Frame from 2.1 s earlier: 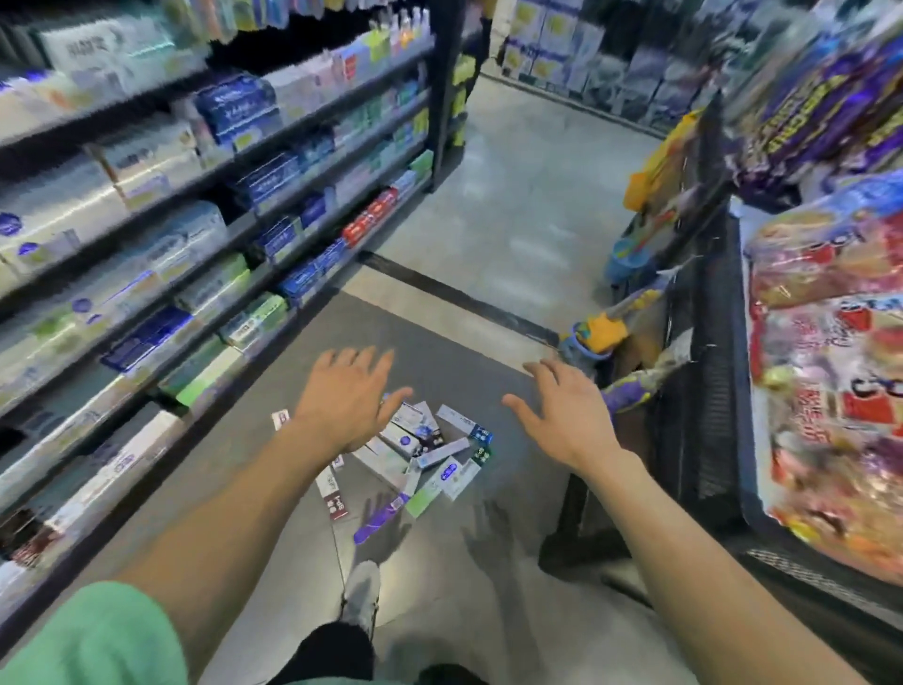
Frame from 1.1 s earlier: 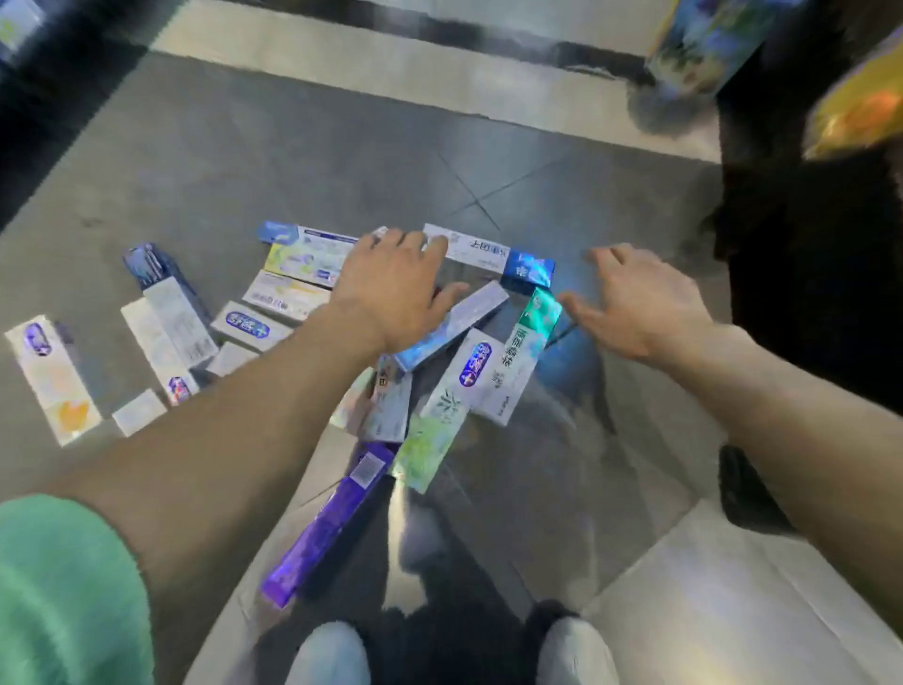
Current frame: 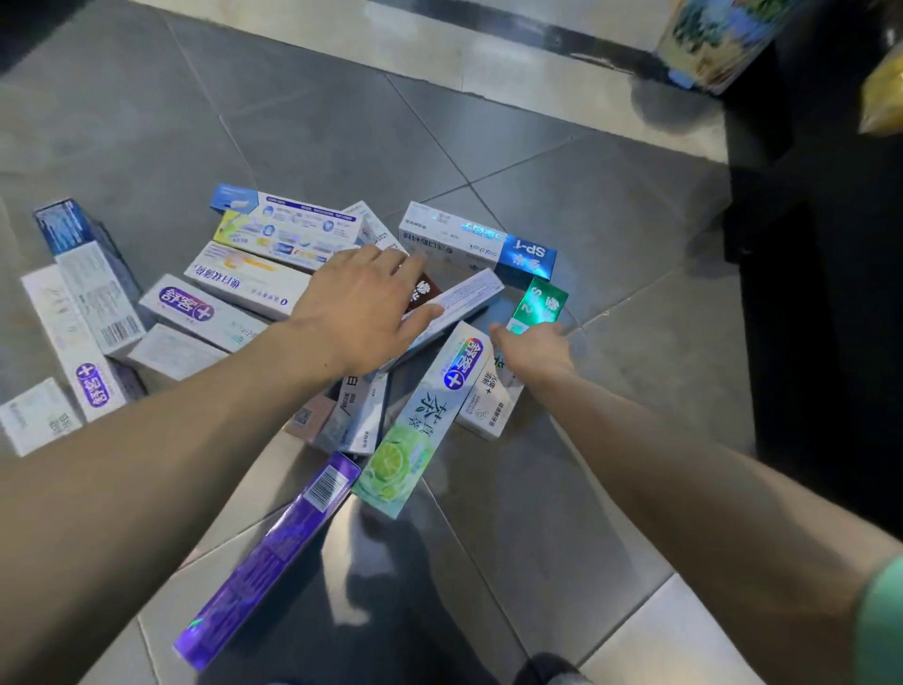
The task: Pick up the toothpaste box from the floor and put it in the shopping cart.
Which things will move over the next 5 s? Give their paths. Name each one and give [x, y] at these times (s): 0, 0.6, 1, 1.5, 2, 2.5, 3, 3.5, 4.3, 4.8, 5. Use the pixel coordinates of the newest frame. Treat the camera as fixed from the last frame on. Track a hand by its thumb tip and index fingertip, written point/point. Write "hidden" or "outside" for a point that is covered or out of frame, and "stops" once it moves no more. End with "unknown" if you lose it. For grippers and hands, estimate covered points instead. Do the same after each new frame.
green and white SP-2 toothpaste box: [511, 360] [556, 359] [588, 386] [561, 416] [596, 361] [702, 70] hidden hidden hidden hidden hidden
white and lime-green tea toothpaste box: [425, 417] [425, 417] [441, 432] [448, 433] [521, 363] [472, 20] hidden hidden hidden hidden hidden
left hand: [435, 304]/[411, 260] [497, 350]/[474, 317] [485, 405]/[449, 375] [474, 422]/[431, 402] [567, 332]/[512, 327] outside/[446, 14] unknown
right hand: [490, 322]/[539, 338] [545, 325]/[565, 339] [563, 357]/[598, 353] [536, 394]/[570, 388] [552, 336]/[598, 327] outside unknown

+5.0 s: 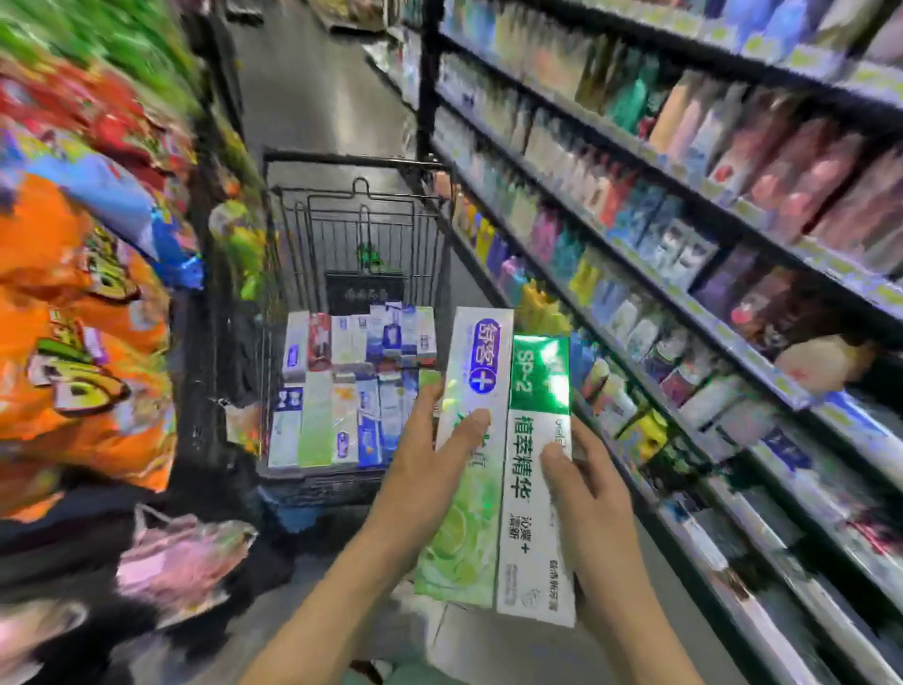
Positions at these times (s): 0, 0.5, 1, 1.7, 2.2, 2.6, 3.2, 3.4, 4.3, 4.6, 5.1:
green and white SP-2 toothpaste box: [538, 477] [428, 359] [427, 309] [367, 321] [351, 321] [349, 322] [355, 331] [363, 329] stops
white and lime-green tea toothpaste box: [467, 455] [377, 393] [383, 338] [328, 346] [321, 350] [316, 355] [316, 362] [326, 355] [344, 349] [345, 344] [344, 332]
left hand: [494, 403]/[468, 371] [382, 343]/[365, 329] [394, 280]/[380, 281] [328, 297]/[313, 305] [317, 314]/[311, 309] [313, 321]/[307, 315] [313, 329]/[307, 322] [325, 324]/[317, 318] [337, 317]/[336, 324] [342, 315]/[339, 317] [377, 285]/[366, 283]
right hand: [545, 447]/[552, 412] [426, 334]/[429, 328] [426, 289]/[420, 285] [355, 316]/[362, 303] [343, 309]/[358, 307] [342, 311]/[358, 309] [363, 321]/[369, 318] [364, 322]/[373, 321] [368, 321]/[376, 315] [371, 318]/[379, 315] [420, 265]/[436, 265]

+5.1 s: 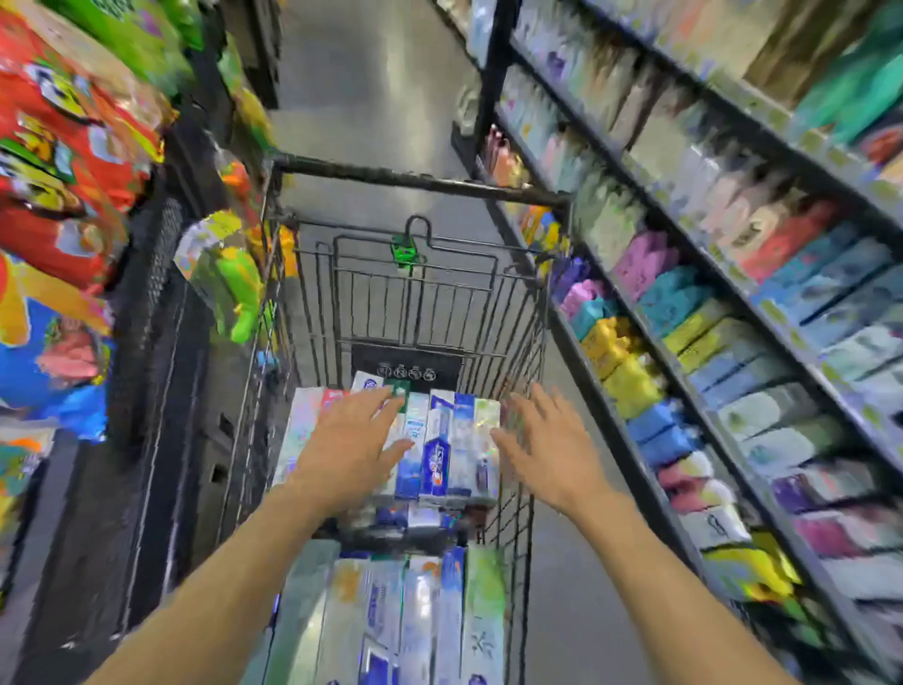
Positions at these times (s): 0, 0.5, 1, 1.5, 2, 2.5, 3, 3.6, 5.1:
left hand: [408, 440]/[391, 412] outside unknown
right hand: [490, 423]/[512, 395] outside unknown

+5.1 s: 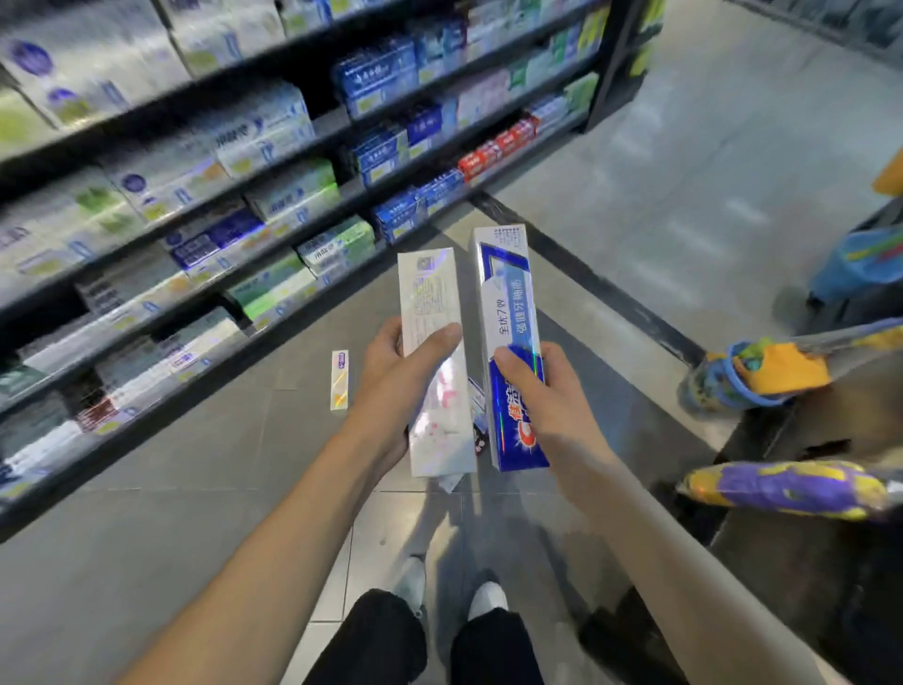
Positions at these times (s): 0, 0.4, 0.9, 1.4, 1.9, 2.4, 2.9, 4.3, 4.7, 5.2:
blue and white Crest toothpaste box: [509, 347] outside hidden hidden hidden hidden hidden hidden hidden hidden
white and purple shiny toothpaste box: [436, 362] outside hidden hidden hidden hidden hidden hidden hidden hidden
left hand: [457, 335]/[443, 323] outside unknown
right hand: [502, 346]/[509, 352] outside/[139, 11] unknown

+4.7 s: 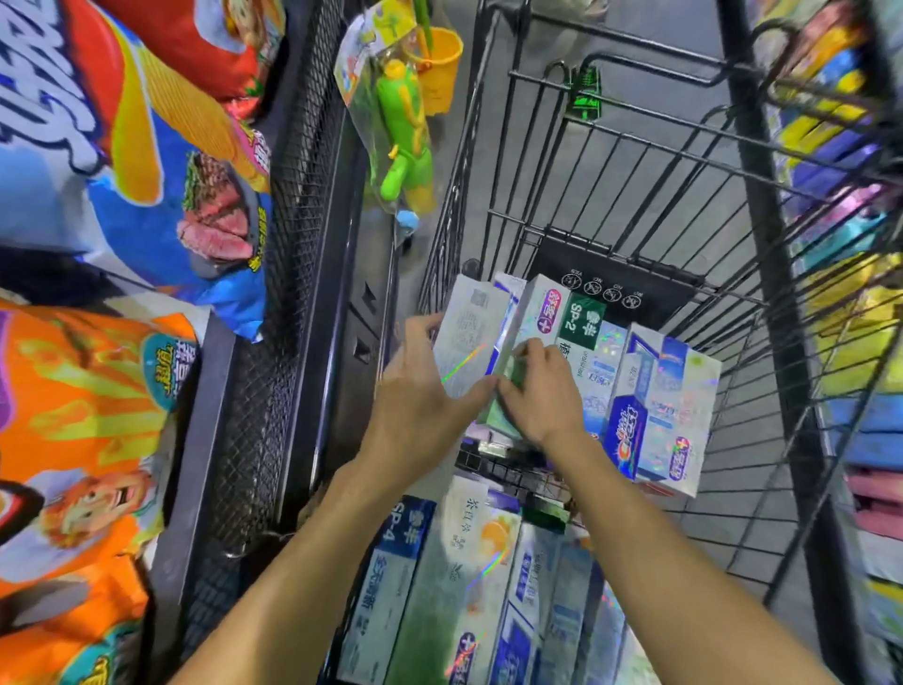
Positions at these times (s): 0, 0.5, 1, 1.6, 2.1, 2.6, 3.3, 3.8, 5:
white and purple shiny toothpaste box: [454, 370] [471, 328] [462, 326] [465, 332] [460, 331] [460, 333] [446, 342] [446, 342] hidden
left hand: [492, 381]/[451, 330] [493, 329]/[456, 278] [480, 328]/[465, 287] [487, 343]/[468, 299] [461, 332]/[448, 289] [492, 345]/[473, 300] [555, 479]/[559, 405] outside unknown
right hand: [497, 378]/[518, 359] [542, 413]/[561, 375] [543, 410]/[556, 376] [544, 415]/[556, 378] [543, 414]/[556, 381] [542, 416]/[554, 382] [713, 577]/[769, 509] unknown

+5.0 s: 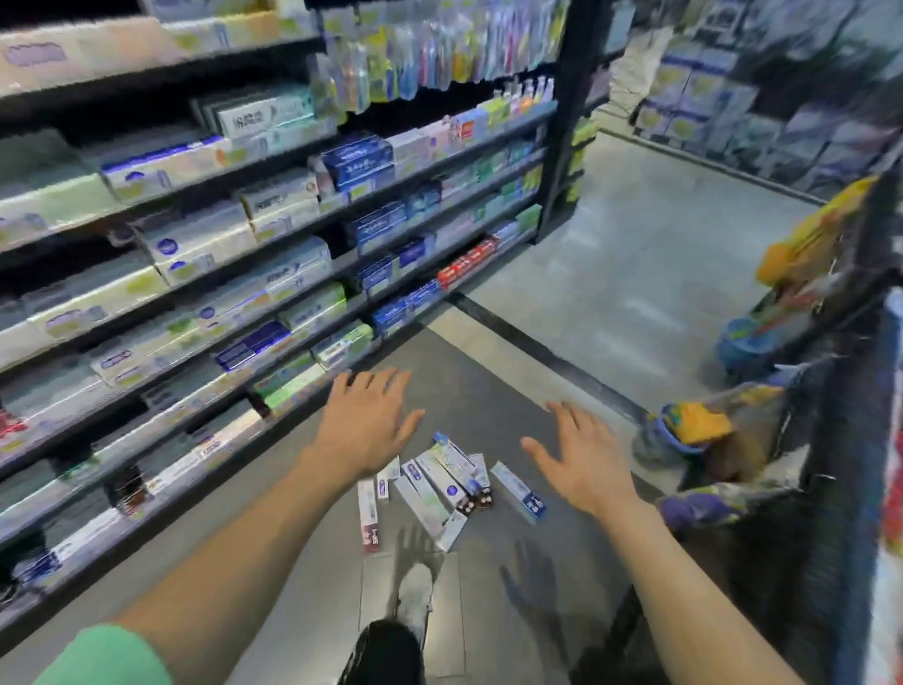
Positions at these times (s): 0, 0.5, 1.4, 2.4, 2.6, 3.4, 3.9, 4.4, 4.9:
blue and white SP-1 toothpaste box: [518, 490] [518, 490] [512, 485] [509, 489] [509, 474] [528, 360] [540, 255] [403, 309] outside
blue and yellow lemon Crest toothpaste box: [457, 469] [457, 469] [459, 472] [466, 465] [472, 454] [494, 359] [492, 258] [328, 350] outside
left hand: [424, 408]/[404, 373] [479, 380]/[471, 356] [471, 476]/[465, 462] [480, 476]/[474, 462] [478, 447]/[470, 440] [490, 295]/[489, 318] [491, 247]/[485, 240] [318, 319]/[300, 314] outside
right hand: [526, 433]/[552, 404] [545, 406]/[569, 391] [512, 498]/[525, 486] [502, 493]/[515, 487] [502, 481]/[514, 474] [505, 373]/[523, 360] [505, 271]/[523, 255] [371, 330]/[369, 302] outside

